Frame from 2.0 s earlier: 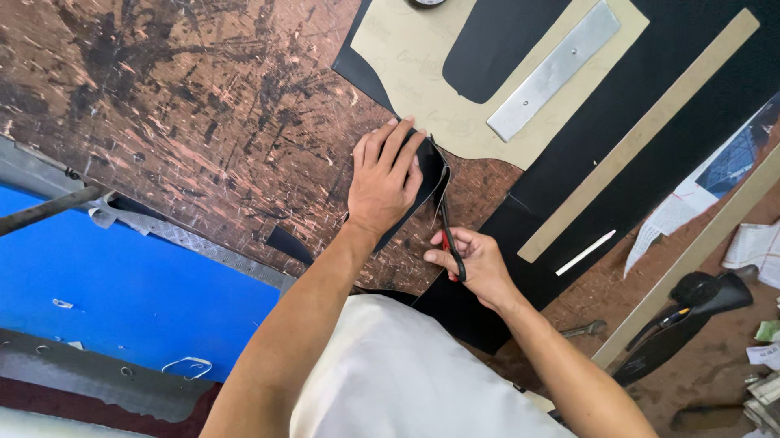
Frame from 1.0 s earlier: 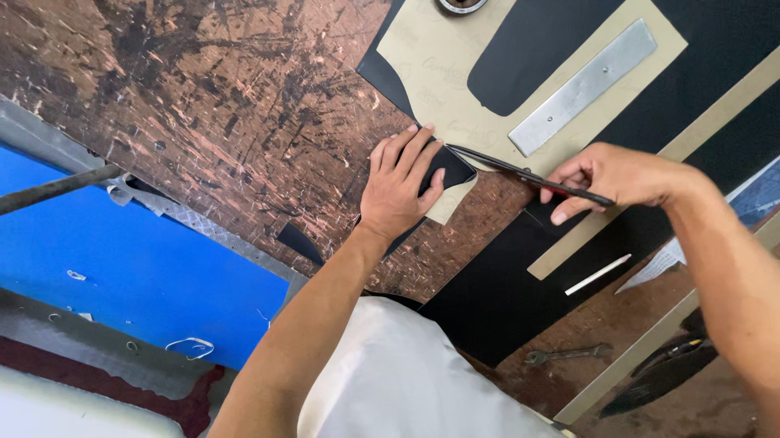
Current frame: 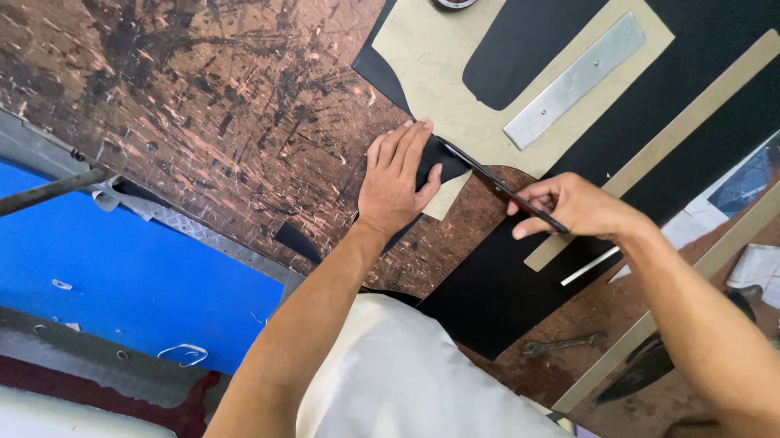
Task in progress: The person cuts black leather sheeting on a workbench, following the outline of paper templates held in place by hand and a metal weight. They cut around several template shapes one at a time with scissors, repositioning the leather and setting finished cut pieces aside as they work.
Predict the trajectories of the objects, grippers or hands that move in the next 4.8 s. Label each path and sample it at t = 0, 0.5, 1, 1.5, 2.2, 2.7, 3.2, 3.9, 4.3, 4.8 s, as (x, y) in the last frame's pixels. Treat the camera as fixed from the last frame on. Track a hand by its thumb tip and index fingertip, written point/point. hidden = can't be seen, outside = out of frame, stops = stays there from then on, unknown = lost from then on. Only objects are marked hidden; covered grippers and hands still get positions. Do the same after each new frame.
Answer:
black scissors with red handle: (502, 187) (492, 184) (479, 181) (464, 180) (446, 176) (442, 170) (443, 157) (452, 136) (450, 117) (455, 104)
black leather offcut with flaps: (436, 165) (433, 161) (428, 164) (420, 164) (400, 198) (402, 190) (404, 190) (408, 186) (408, 183) (396, 183)
left hand: (436, 167)/(426, 125) (436, 166)/(419, 119) (438, 170)/(413, 116) (442, 181)/(394, 94) (421, 150)/(418, 75) (384, 67)/(397, 66) (380, 81)/(399, 41) (391, 81)/(407, 40) (391, 84)/(405, 42) (387, 77)/outside
right hand: (516, 234)/(513, 216) (503, 232)/(501, 215) (485, 231)/(488, 213) (464, 230)/(469, 214) (439, 228)/(446, 218) (430, 219)/(435, 210) (437, 207)/(442, 198) (451, 184)/(453, 173) (453, 170)/(457, 157) (451, 146)/(459, 131)

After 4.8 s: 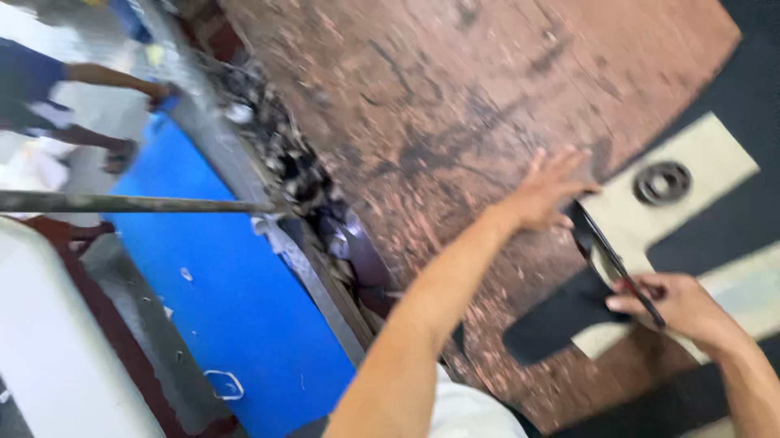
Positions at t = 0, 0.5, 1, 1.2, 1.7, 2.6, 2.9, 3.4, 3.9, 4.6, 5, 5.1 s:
black scissors with red handle: (622, 270) (640, 319) (617, 388) (592, 376) (528, 308) (517, 279) (521, 269) (521, 267) (523, 262) (535, 253) (550, 245) (560, 239)
black leather offcut with flaps: (561, 314) (565, 310) (564, 309) (522, 259) (390, 113) stops
round metal ball bearing: (662, 184) (662, 184) (662, 184) (662, 184) (662, 184) (675, 206) stops
left hand: (576, 232)/(616, 183) (547, 262)/(590, 209) (528, 335)/(551, 308) (485, 277)/(498, 253) (455, 154)/(462, 129) (637, 212)/(676, 178) (564, 211)/(564, 213) (568, 219)/(562, 221) (563, 223)/(562, 225) (559, 223)/(559, 225) stops
right hand: (610, 303)/(618, 293) (617, 345)/(625, 338) (586, 409)/(593, 403) (556, 396)/(563, 391) (495, 316)/(498, 316) (479, 283)/(483, 285) (484, 273)/(486, 274) (485, 268)/(487, 269) (485, 259)/(491, 265) (496, 251)/(500, 259) (508, 244)/(512, 251) (517, 239)/(520, 246)

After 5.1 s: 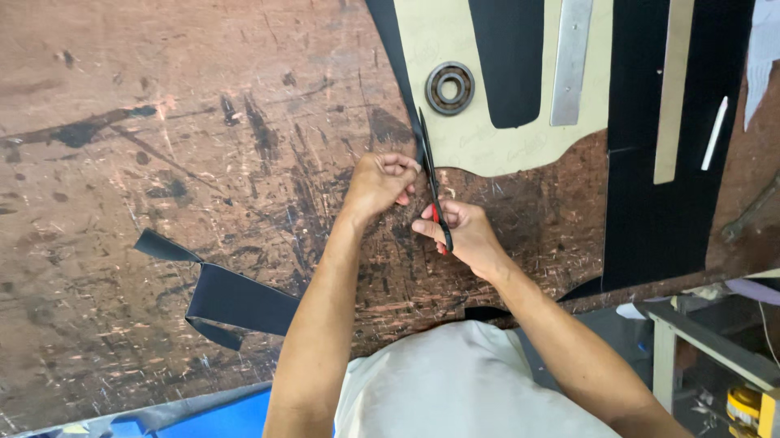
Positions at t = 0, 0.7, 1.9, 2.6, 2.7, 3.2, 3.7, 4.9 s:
black scissors with red handle: (433, 186) (433, 162) (428, 139) (419, 108) (418, 96) (411, 84) (553, 188) outside
left hand: (414, 174)/(417, 171) (416, 173)/(418, 171) (418, 175)/(418, 176) (418, 177)/(419, 177) (418, 177)/(419, 177) (411, 176)/(412, 175) (431, 177)/(428, 170) (588, 38)/outside
right hand: (417, 227)/(424, 222) (417, 204)/(424, 200) (416, 174)/(419, 174) (404, 143)/(412, 145) (403, 134)/(411, 137) (394, 120)/(402, 125) (533, 227)/(532, 218) outside

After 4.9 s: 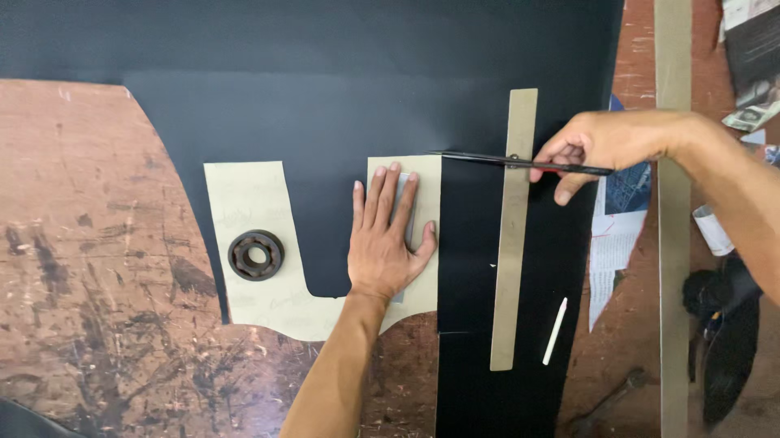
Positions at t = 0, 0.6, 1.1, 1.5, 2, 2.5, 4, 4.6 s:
black scissors with red handle: (517, 162) (515, 155) (476, 153) (459, 152) (422, 152) (395, 153) (314, 155) (306, 127)
left hand: (429, 222)/(413, 171) (433, 228)/(417, 181) (432, 230)/(421, 189) (433, 229)/(423, 189) (434, 230)/(422, 191) (302, 223)/(284, 199) (280, 225)/(268, 200) (288, 217)/(270, 194)
right hand: (555, 206)/(538, 182) (546, 198)/(537, 174) (514, 198)/(509, 167) (494, 196)/(489, 163) (458, 198)/(454, 161) (431, 200)/(433, 169) (346, 202)/(346, 164) (327, 171)/(314, 141)

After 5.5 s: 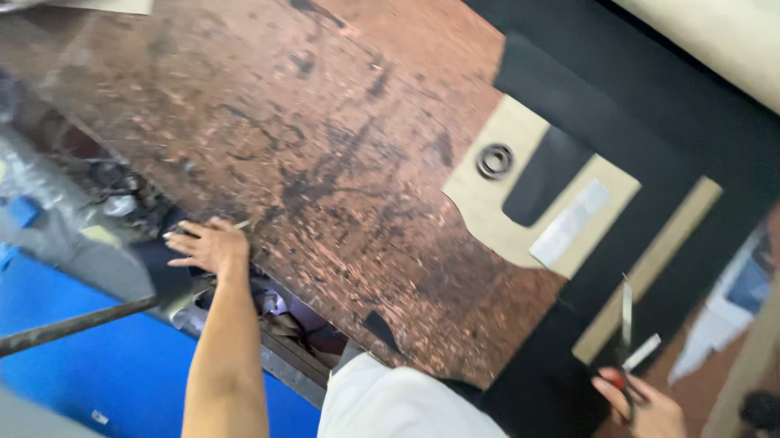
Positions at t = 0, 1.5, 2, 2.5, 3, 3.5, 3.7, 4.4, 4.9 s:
black scissors with red handle: (626, 344) (568, 414) (551, 389) (510, 368) (394, 331) (369, 314) (358, 317) (342, 277) (340, 279)
beige U-shaped template on black leather: (505, 240) (504, 235) (431, 216) (384, 149) (407, 122) stops
round metal ball bearing: (495, 162) (495, 162) (489, 173) (440, 194) (415, 185) (445, 170) stops
flat silver metal bar: (570, 224) (570, 224) (483, 272) (347, 207) (335, 121) stops
left hand: (224, 211)/(185, 210) (541, 259)/(544, 265) (423, 265)/(421, 269) (333, 155)/(330, 152) (395, 143)/(403, 119) (425, 191)/(458, 154) (426, 185)/(456, 152) (357, 209)/(380, 211) (355, 211)/(381, 211)
right hand: (600, 378)/(604, 368) outside/(549, 435) (526, 419)/(534, 411) (483, 392)/(495, 389) (362, 355)/(375, 355) (336, 342)/(348, 342) (326, 340)/(339, 339) (304, 295)/(316, 295) (303, 293)/(316, 296)

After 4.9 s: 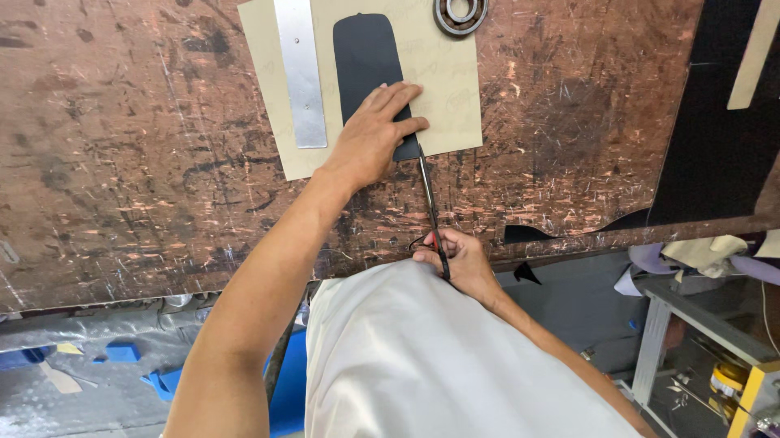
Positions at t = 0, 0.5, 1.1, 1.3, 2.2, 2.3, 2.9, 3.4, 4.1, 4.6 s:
black scissors with red handle: (433, 217) (429, 200) (426, 182) (424, 181) (418, 153) (419, 151) (418, 130) (416, 115) (433, 116) (461, 83)
left hand: (396, 147)/(424, 124) (383, 141)/(418, 103) (388, 85)/(409, 67) (381, 77)/(405, 67) (374, 60)/(398, 32) (371, 61)/(394, 29) (381, 68)/(383, 13) (381, 66)/(367, 13) (378, 67)/(362, 18) (382, 63)/(354, 19)
right hand: (416, 256)/(425, 248) (413, 242)/(420, 234) (411, 225)/(416, 218) (410, 222)/(415, 216) (403, 193)/(409, 189) (403, 192)/(409, 187) (405, 172)/(411, 169) (408, 161)/(412, 159) (431, 154)/(433, 150) (482, 123)/(478, 119)

